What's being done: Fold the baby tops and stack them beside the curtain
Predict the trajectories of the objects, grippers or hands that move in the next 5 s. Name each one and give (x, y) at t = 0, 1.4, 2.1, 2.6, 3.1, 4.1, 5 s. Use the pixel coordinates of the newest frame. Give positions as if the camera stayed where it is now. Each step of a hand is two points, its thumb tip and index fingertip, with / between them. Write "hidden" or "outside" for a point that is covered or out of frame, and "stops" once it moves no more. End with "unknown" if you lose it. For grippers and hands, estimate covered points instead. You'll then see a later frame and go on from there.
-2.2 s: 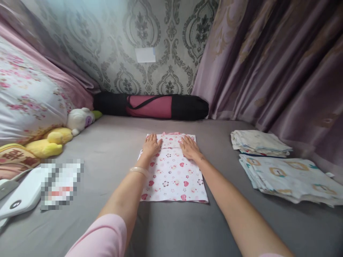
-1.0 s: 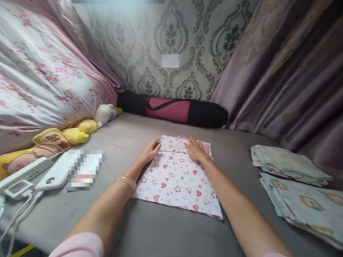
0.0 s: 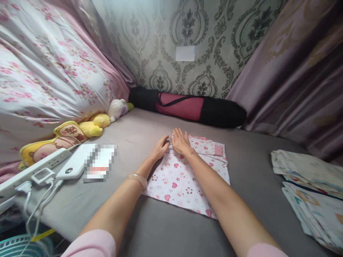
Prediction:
white baby top with pink heart print: (192, 175) (192, 175) (192, 175) (192, 175) (193, 173) (194, 172) (199, 188)
left hand: (168, 143)/(170, 135) (171, 147)/(173, 141) (162, 165)/(160, 155) (154, 189)/(153, 176) (149, 193)/(156, 182) (149, 185)/(156, 182) (151, 193)/(152, 192)
right hand: (173, 139)/(174, 132) (215, 148)/(218, 143) (235, 232)/(226, 210) (242, 229)/(232, 224) (238, 224)/(231, 215) (243, 217)/(226, 206) (260, 234)/(247, 222)

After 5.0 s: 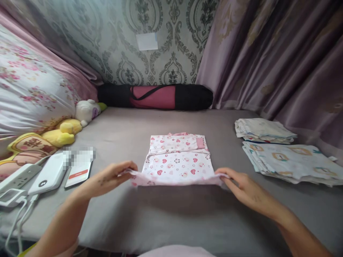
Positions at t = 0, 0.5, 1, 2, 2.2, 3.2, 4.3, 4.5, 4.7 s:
white baby top with pink heart print: (177, 161) (178, 150) stops
left hand: (134, 175)/(137, 175) (147, 140)/(149, 139) (149, 137)/(151, 136) (151, 160)/(148, 162) (150, 158)/(147, 161) (166, 148)/(171, 145) (168, 149)/(159, 138) (166, 150)/(159, 139) (164, 151)/(157, 139)
right hand: (222, 178)/(215, 174) (207, 136)/(204, 135) (203, 134)/(203, 133) (208, 158)/(211, 164) (208, 158)/(210, 164) (175, 149)/(170, 142) (190, 145)/(193, 137) (191, 146)/(193, 138) (196, 146)/(198, 137)

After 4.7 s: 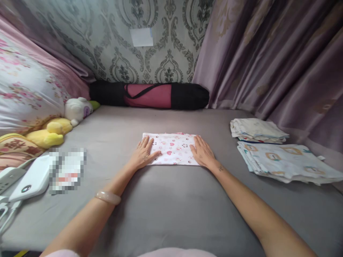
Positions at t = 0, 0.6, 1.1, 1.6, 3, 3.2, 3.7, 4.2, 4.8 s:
right hand: (191, 146)/(194, 137) (186, 147)/(189, 137) (175, 147)/(177, 137) (167, 146)/(168, 138) (139, 151)/(140, 141) (149, 148)/(152, 137) (168, 149)/(173, 139) (190, 148)/(195, 139) (194, 136)/(193, 138)

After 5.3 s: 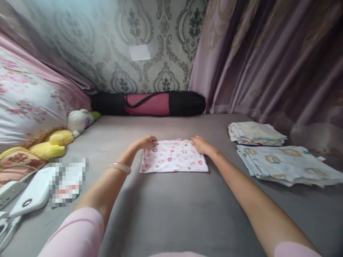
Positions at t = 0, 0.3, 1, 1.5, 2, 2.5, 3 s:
white baby top with pink heart print: (174, 156) (173, 156) (172, 137) (172, 151) (172, 155) stops
left hand: (154, 145)/(157, 144) (154, 147)/(156, 145) (152, 127)/(152, 126) (145, 161)/(155, 160) (142, 171)/(153, 167) (164, 154)/(164, 147) (161, 153)/(159, 147)
right hand: (193, 143)/(191, 142) (192, 143)/(190, 142) (200, 126)/(195, 125) (201, 155)/(192, 156) (203, 167)/(195, 167) (182, 148)/(184, 140) (182, 147)/(185, 140)

